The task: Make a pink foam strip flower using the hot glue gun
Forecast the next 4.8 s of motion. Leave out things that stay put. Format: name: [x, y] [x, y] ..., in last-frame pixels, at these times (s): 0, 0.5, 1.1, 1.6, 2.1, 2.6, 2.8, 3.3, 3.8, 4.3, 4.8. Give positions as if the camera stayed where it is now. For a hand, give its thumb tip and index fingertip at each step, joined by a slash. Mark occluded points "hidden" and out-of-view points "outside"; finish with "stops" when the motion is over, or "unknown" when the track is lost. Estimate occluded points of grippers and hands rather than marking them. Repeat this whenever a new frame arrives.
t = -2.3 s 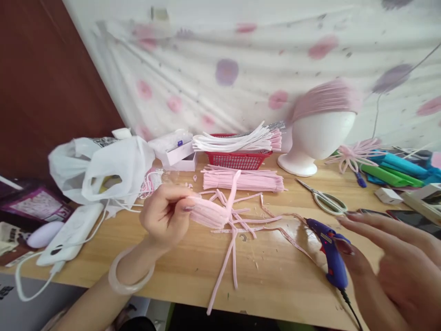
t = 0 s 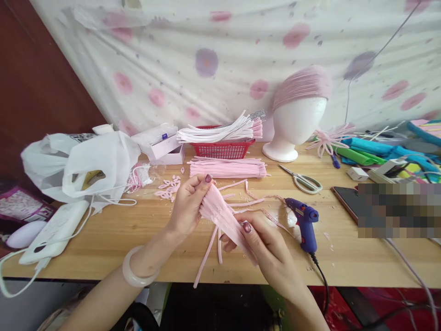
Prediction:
fan-shaped pink strip flower piece: [222, 214] [220, 218] [216, 223] [215, 220] [221, 219] [236, 220] [243, 215] [241, 225] [243, 239] [241, 248] [236, 250]
left hand: [214, 174]/[211, 191] [219, 179]/[219, 199] [226, 194]/[216, 206] [219, 188]/[213, 206] [216, 185]/[211, 206] [214, 183]/[221, 211] [226, 192]/[229, 197] [240, 202]/[240, 210] [247, 208]/[245, 227] [245, 210]/[245, 233] [241, 207]/[236, 231]
right hand: [242, 224]/[230, 228] [241, 220]/[253, 245] [235, 230]/[241, 246] [235, 225]/[236, 237] [249, 224]/[245, 234] [267, 227]/[263, 238] [270, 227]/[264, 239] [261, 228]/[258, 243] [244, 198]/[261, 220] [247, 201]/[264, 228] [236, 200]/[257, 227]

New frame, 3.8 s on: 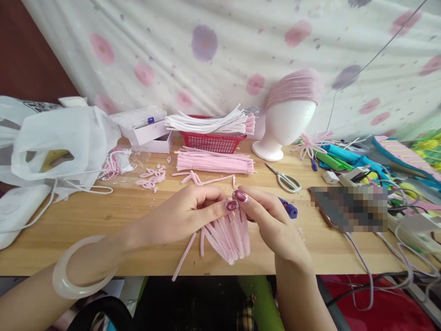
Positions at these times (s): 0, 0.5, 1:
fan-shaped pink strip flower piece: [229, 234] [227, 244] [222, 245]
left hand: [236, 203]/[232, 222] [235, 205]/[232, 228] [231, 202]/[224, 226]

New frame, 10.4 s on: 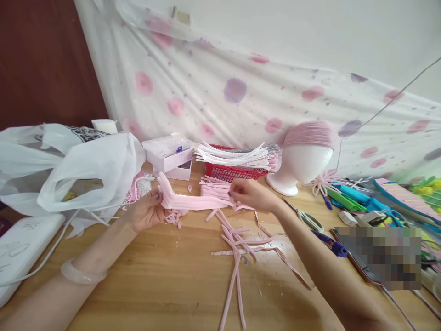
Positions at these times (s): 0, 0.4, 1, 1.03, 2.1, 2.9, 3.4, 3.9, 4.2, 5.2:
fan-shaped pink strip flower piece: [178, 199] [194, 197] [278, 164] [277, 165] [274, 165] [274, 165] [274, 164] [271, 152] [253, 140] [249, 140]
folded pink strip petal: hidden [285, 179] [307, 165] [305, 164] [287, 161] [285, 162] [284, 161] hidden hidden hidden
left hand: [171, 196]/[163, 190] [189, 190]/[187, 183] [288, 149]/[272, 148] [287, 150]/[272, 149] [284, 151]/[274, 150] [290, 149]/[277, 148] [292, 149]/[279, 147] [275, 132]/[264, 133] [232, 122]/[240, 111] [235, 120]/[241, 110]
right hand: [232, 195]/[233, 198] [299, 164]/[299, 171] [319, 138]/[316, 156] [317, 138]/[314, 156] [296, 136]/[296, 154] [292, 136]/[295, 155] [291, 135]/[294, 154] [299, 129]/[280, 153] [280, 144]/[267, 155] [267, 150]/[257, 152]

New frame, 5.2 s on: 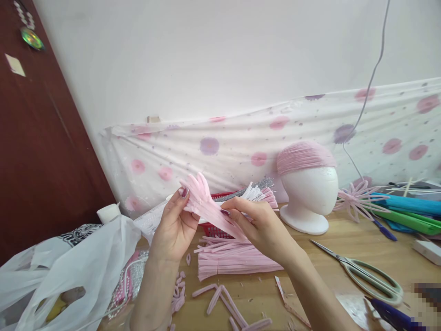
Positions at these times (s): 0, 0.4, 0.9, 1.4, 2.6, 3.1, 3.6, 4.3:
fan-shaped pink strip flower piece: [207, 206] [206, 207] [207, 207] [207, 206] [220, 210] [231, 226] [235, 235] [234, 243]
left hand: [190, 190]/[187, 184] [190, 190]/[186, 185] [194, 191]/[189, 187] [193, 193]/[188, 188] [213, 200]/[208, 195] [227, 211]/[224, 211] [227, 203]/[235, 212] [234, 211]/[235, 213]
right hand: [231, 210]/[222, 216] [232, 210]/[221, 216] [230, 209]/[218, 211] [237, 200]/[228, 208] unknown

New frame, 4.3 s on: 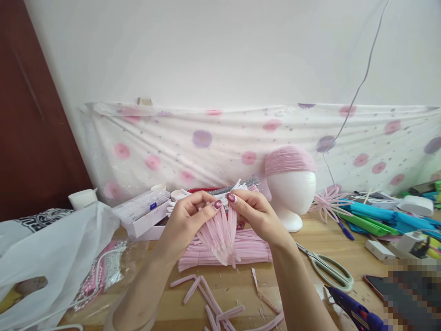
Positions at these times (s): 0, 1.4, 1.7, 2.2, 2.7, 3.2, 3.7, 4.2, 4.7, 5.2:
fan-shaped pink strip flower piece: [220, 234] [219, 227] [207, 212] [198, 202] [197, 201] [197, 202] [207, 216] [221, 231] [221, 233] [221, 227]
left hand: [223, 203]/[223, 205] [220, 197]/[215, 201] [197, 184]/[193, 187] [183, 186]/[184, 180] [180, 186]/[180, 179] [180, 184]/[180, 181] [202, 186]/[198, 193] [221, 204]/[220, 210] [221, 204]/[220, 210] [219, 201]/[217, 208]
right hand: [228, 196]/[244, 215] [230, 186]/[238, 210] [217, 207]/[217, 213] [216, 206]/[210, 213] [224, 205]/[210, 202] [224, 207]/[207, 202] [231, 190]/[225, 210] [224, 197]/[242, 216] [234, 189]/[242, 215] [235, 185]/[242, 213]

